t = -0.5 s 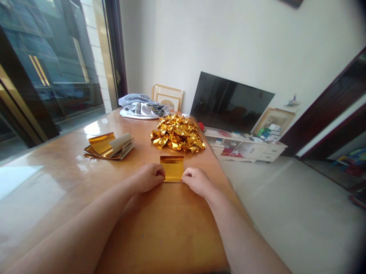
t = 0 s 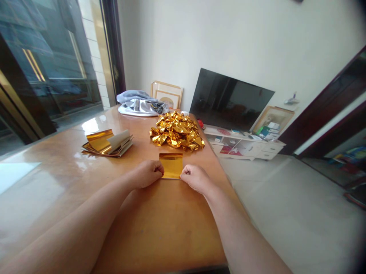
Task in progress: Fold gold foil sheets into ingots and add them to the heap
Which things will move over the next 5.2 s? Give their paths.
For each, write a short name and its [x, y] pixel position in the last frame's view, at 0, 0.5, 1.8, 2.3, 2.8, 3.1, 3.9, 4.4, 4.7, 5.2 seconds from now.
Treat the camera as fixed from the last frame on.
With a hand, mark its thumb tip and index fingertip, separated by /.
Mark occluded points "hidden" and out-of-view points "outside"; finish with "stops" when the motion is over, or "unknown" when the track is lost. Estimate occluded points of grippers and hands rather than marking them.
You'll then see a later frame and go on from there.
right hand: [183, 177]/[185, 179] [183, 177]/[185, 180] [185, 177]/[186, 179] [186, 188]/[178, 181] [191, 188]/[189, 189] [183, 184]/[177, 180] [175, 194]/[168, 179] [169, 194]/[159, 178] [171, 194]/[160, 181] [185, 192]/[174, 181]

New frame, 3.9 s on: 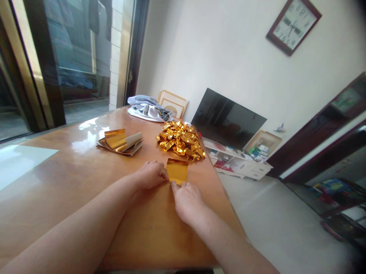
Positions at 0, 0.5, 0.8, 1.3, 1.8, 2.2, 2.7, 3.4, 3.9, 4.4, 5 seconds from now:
gold foil sheet with white back: [177, 171] [177, 171] [177, 172] [177, 172] [178, 172] [178, 172] [183, 162] [186, 172] [176, 171] [180, 175] [180, 176]
left hand: [165, 181]/[169, 182] [162, 177]/[165, 180] [167, 175]/[165, 179] [165, 179]/[164, 179] [164, 178]/[164, 178] [164, 174]/[165, 174] [182, 172]/[182, 169] [171, 176]/[174, 177] [174, 179]/[173, 182] [175, 185]/[175, 186] [169, 182]/[170, 186]
right hand: [180, 197]/[174, 183] [176, 197]/[167, 180] [178, 197]/[167, 183] [190, 197]/[180, 185] [196, 184]/[192, 187] [187, 184]/[185, 185] [183, 178]/[182, 179] [203, 165]/[198, 166] [189, 179]/[188, 173] [187, 187]/[185, 188] [187, 185]/[187, 191]

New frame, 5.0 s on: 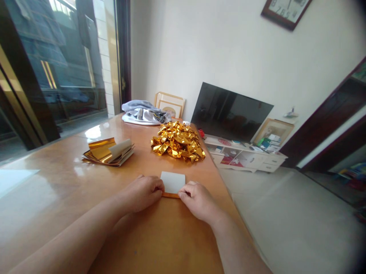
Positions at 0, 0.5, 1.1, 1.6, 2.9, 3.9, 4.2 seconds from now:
left hand: [160, 192]/[162, 196] [161, 188]/[159, 192] [159, 188]/[156, 191] [159, 190]/[156, 191] [168, 197]/[170, 203] stops
right hand: [181, 193]/[182, 200] [182, 191]/[183, 195] [181, 191]/[184, 195] [181, 191]/[184, 194] [182, 192]/[184, 193] [186, 191]/[183, 191] [178, 206]/[179, 201]

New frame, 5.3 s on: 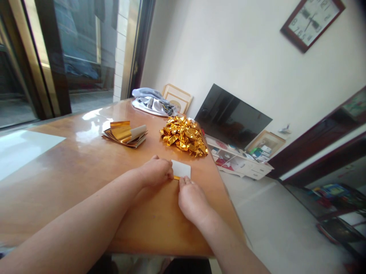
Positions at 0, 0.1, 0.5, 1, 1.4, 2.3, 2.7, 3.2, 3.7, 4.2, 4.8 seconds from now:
gold foil sheet with white back: [181, 170] [181, 171] [180, 170] [180, 170] [181, 170] [180, 169] [180, 171] [186, 159] [191, 159] [186, 168] [189, 176]
left hand: [167, 178]/[170, 183] [166, 177]/[169, 182] [164, 173]/[165, 177] [166, 170]/[168, 173] [170, 171]/[167, 174] [169, 172]/[172, 172] [171, 165]/[171, 164] [171, 150]/[168, 150] [186, 161]/[186, 161] [186, 165]/[183, 166] [193, 165]/[188, 167]
right hand: [185, 190]/[182, 178] [184, 190]/[181, 177] [182, 191]/[176, 175] [180, 192]/[169, 174] [182, 193]/[169, 177] [188, 171]/[188, 160] [188, 170]/[189, 156] [197, 161]/[195, 152] [200, 162]/[198, 152] [203, 158]/[202, 151] [195, 165]/[193, 165]

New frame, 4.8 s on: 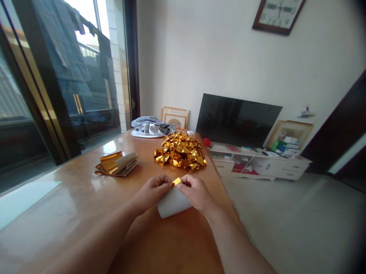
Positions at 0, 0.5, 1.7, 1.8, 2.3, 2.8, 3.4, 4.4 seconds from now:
gold foil sheet with white back: [173, 199] [173, 200] [175, 199] [175, 204] [171, 211] [171, 211] [172, 202] [174, 201]
left hand: [175, 186]/[173, 189] [174, 188]/[170, 188] [169, 187]/[169, 191] [166, 191]/[167, 192] [160, 196]/[163, 193] [161, 189]/[162, 189] [169, 190]/[168, 190] [172, 186]/[172, 190]
right hand: [178, 186]/[179, 186] [180, 184]/[180, 185] [188, 181]/[189, 187] [185, 187]/[187, 191] [182, 194]/[185, 200] [181, 194]/[183, 198] [180, 188]/[180, 181] [179, 187]/[180, 192]

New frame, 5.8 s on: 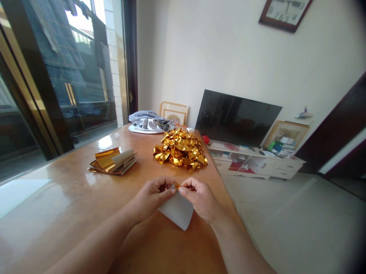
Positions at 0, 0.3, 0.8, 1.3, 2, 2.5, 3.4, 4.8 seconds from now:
gold foil sheet with white back: [177, 208] [175, 209] [175, 209] [175, 209] [180, 204] [178, 209] [177, 215] [175, 214]
left hand: [179, 190]/[177, 190] [178, 190]/[175, 190] [179, 190]/[176, 191] [179, 190]/[176, 190] [175, 188]/[171, 191] [171, 191]/[166, 194] [167, 205]/[170, 209] [166, 204]/[174, 205]
right hand: [180, 189]/[182, 191] [179, 189]/[182, 191] [179, 189]/[181, 191] [179, 189]/[181, 191] [183, 190]/[185, 187] [187, 192]/[188, 188] [185, 195]/[183, 190] [199, 212]/[194, 208]

